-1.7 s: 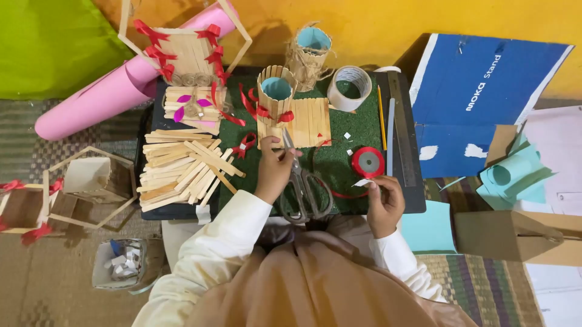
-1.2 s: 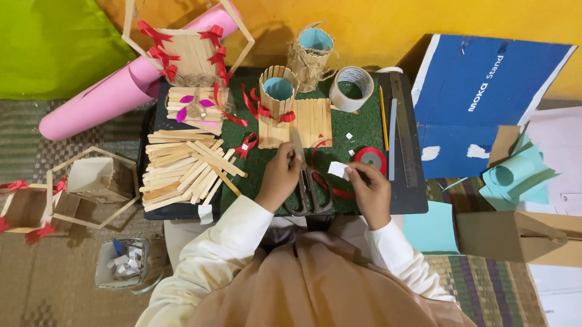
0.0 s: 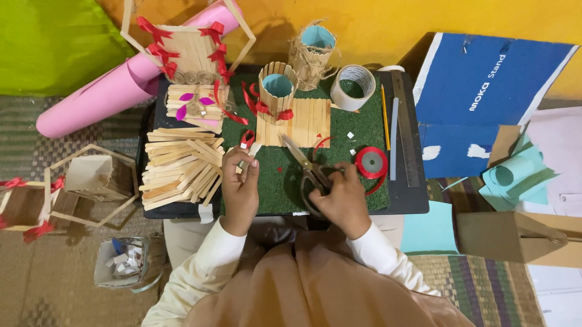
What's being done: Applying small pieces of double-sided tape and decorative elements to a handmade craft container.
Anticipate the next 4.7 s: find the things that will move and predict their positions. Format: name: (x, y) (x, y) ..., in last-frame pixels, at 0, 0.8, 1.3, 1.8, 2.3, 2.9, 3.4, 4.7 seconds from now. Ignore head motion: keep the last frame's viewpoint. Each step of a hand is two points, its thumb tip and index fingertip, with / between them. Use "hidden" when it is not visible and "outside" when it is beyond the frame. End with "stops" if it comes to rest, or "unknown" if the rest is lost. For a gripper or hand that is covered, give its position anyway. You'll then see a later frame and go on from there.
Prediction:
metal scissors: (311, 174) (345, 175) (336, 207) (333, 204) (330, 200) stops
white double-sided tape piece: (249, 156) (314, 181) (264, 150) (273, 150) (282, 149) (300, 155) (302, 156) (291, 141)
left hand: (255, 159)/(253, 164) (316, 193)/(305, 162) (268, 152)/(253, 130) (261, 147)/(258, 144) (287, 152)/(274, 135) (303, 163)/(277, 134) (306, 166)/(278, 135) (288, 142)/(284, 136)
right hand: (317, 195)/(330, 182) (323, 196)/(325, 190) (334, 257)/(338, 214) (328, 253)/(333, 211) (331, 248)/(326, 208) (336, 245)/(325, 209) (336, 245)/(326, 213) (342, 250)/(320, 215)

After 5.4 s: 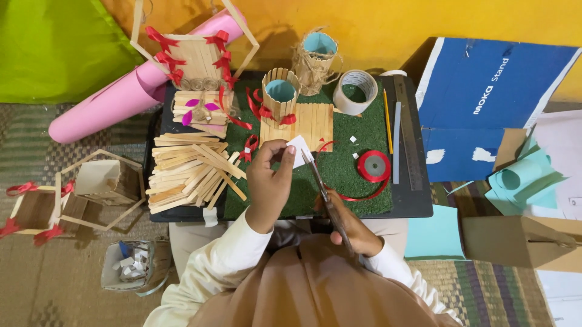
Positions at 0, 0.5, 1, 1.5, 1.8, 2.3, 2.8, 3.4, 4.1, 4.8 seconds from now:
metal scissors: (326, 197) (328, 195) (328, 190) (346, 180) (329, 194) (332, 202) (329, 196) (327, 191) (326, 192) (312, 192)
white double-sided tape piece: (299, 151) (312, 160) (317, 162) (291, 151) (258, 119) (283, 119) (267, 124) (263, 124) (257, 123) (241, 137)
narrow white tape strip: hidden hidden hidden hidden (306, 172) (307, 161) (308, 158) (300, 160) (275, 155) hidden
tiny white tape square: hidden hidden hidden hidden hidden hidden hidden hidden (301, 173) (285, 180)
left hand: (291, 146)/(292, 149) (304, 153)/(306, 161) (311, 155)/(310, 161) (293, 157)/(293, 156) (295, 165)/(259, 121) (296, 163)/(279, 117) (301, 161)/(266, 128) (293, 161)/(256, 128) (281, 157)/(254, 123) (266, 157)/(239, 135)
right hand: (338, 243)/(315, 208) (338, 239)/(313, 203) (338, 240)/(318, 206) (344, 217)/(340, 192) (330, 228)/(347, 195) (334, 246)/(347, 203) (344, 247)/(325, 211) (338, 235)/(334, 206) (343, 214)/(352, 190) (326, 185)/(322, 178)

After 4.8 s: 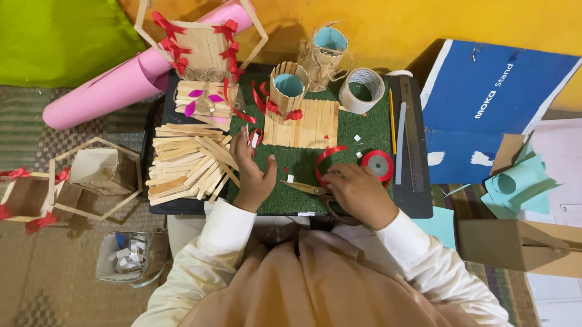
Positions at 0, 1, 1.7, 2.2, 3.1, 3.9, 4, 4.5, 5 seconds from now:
white double-sided tape piece: (247, 134) (253, 133) (259, 130) (265, 132) (274, 143) (259, 138) (260, 138) (248, 144) (261, 142)
narrow white tape strip: hidden (268, 153) (285, 166) (290, 182) (300, 179) (305, 190) (299, 193) (321, 198) (298, 199)
tiny white tape square: (290, 179) (357, 138) (494, 139) (406, 154) (342, 148) (341, 153) (334, 155) (344, 146) (333, 156)
left hand: (272, 154)/(246, 131) (275, 156)/(252, 133) (278, 169)/(255, 130) (286, 167)/(259, 128) (297, 187)/(267, 143) (306, 168)/(258, 136) (306, 168)/(261, 138) (300, 174)/(242, 151) (300, 162)/(259, 144)
right hand: (331, 185)/(326, 178) (319, 157)/(341, 129) (448, 133)/(490, 138) (360, 165)/(410, 158) (310, 177)/(344, 149) (314, 187)/(347, 153) (308, 190)/(341, 155) (319, 175)/(349, 148) (300, 189)/(338, 155)

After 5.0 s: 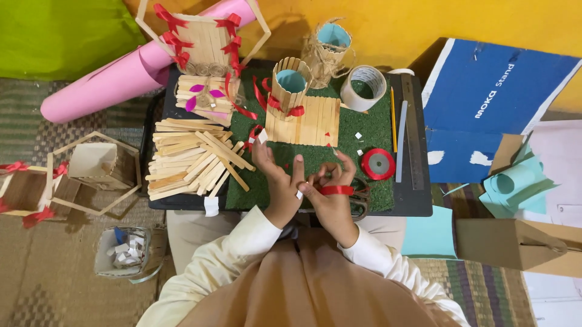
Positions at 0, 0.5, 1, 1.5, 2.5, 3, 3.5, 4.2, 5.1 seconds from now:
white double-sided tape piece: (263, 136) (276, 144) (270, 136) (278, 132) (302, 140) (302, 137) (295, 137) (299, 130) (300, 126)
narrow white tape strip: (299, 194) (303, 216) (291, 205) (296, 209) (303, 220) (297, 221) (299, 218) (300, 207) (297, 198)
tiny white tape square: (336, 152) (337, 139) (345, 150) (336, 171) (319, 187) (318, 185) (317, 180) (319, 177) (319, 170)
left hand: (302, 157)/(261, 138) (325, 188)/(272, 147) (306, 175)/(262, 138) (312, 178)/(269, 133) (316, 191)/(294, 139) (311, 190)/(296, 136) (311, 186)/(287, 137) (315, 178)/(292, 129) (314, 176)/(296, 128)
right hand: (301, 184)/(340, 151) (320, 173)/(342, 140) (321, 188)/(348, 151) (340, 177)/(337, 176) (323, 181)/(324, 184) (321, 181)/(322, 182) (315, 185)/(316, 170) (319, 182)/(319, 170) (324, 171)/(328, 156)

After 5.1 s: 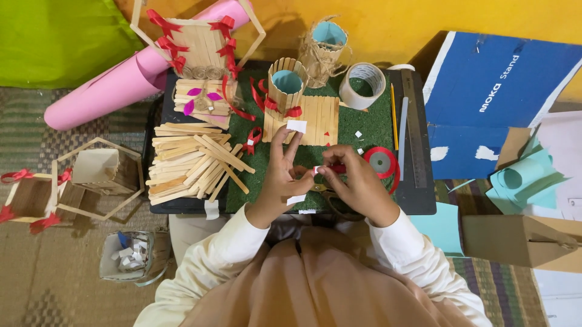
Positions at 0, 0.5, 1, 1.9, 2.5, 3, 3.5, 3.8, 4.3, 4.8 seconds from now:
white double-sided tape piece: (296, 126) (293, 129) (297, 131) (302, 132) (303, 134) (304, 134) (305, 135) (307, 137) (306, 136) (293, 129)
narrow white tape strip: (296, 199) (303, 202) (307, 205) (308, 207) (309, 209) (304, 207) (303, 204) (300, 203) (297, 203) (287, 188)
tiny white tape square: (317, 170) hidden hidden hidden hidden hidden hidden hidden hidden (337, 153)
left hand: (313, 176)/(293, 127) (314, 177)/(289, 131) (315, 179)/(292, 131) (319, 181)/(296, 135) (317, 181)/(297, 133) (316, 183)/(298, 136) (316, 185)/(301, 138) (314, 184)/(302, 134) (316, 183)/(301, 133) (310, 172)/(292, 130)
right hand: (323, 170)/(326, 155) (322, 173)/(320, 170) (324, 173)/(321, 171) (324, 171)/(324, 169) (323, 175)/(321, 172) (325, 177)/(320, 175) (321, 178)/(318, 176) (323, 178)/(318, 178) (323, 177)/(318, 175) (342, 151)/(345, 157)

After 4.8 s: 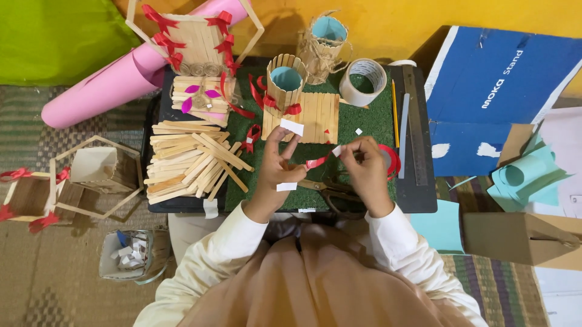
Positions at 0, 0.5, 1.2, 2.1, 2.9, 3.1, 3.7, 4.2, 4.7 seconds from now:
white double-sided tape piece: (292, 127) (289, 128) (278, 127) (351, 117) (359, 105) (357, 107) (359, 100) stops
narrow white tape strip: (286, 186) (276, 185) (263, 179) hidden hidden hidden (290, 128) hidden hidden
tiny white tape square: (337, 151) (351, 147) (373, 140) hidden hidden hidden hidden hidden hidden
red ribbon spool: (387, 160) (367, 161) (383, 160) hidden hidden hidden (380, 157) (391, 155) (386, 156)
left hand: (309, 170)/(292, 127) (301, 171)/(285, 127) (289, 162)/(272, 125) (361, 105)/(356, 106) (370, 96)/(361, 104) (367, 94)/(354, 100) (304, 92)/(300, 82) (292, 102)/(295, 102) (287, 115)/(295, 101)
right hand: (342, 149)/(345, 155) (375, 134)/(375, 119) (342, 146)/(340, 144) (367, 147)/(370, 148) (376, 144)/(380, 145) (374, 145)/(376, 146) (382, 131)/(381, 131) (319, 114)/(319, 114) (307, 109)/(305, 110)

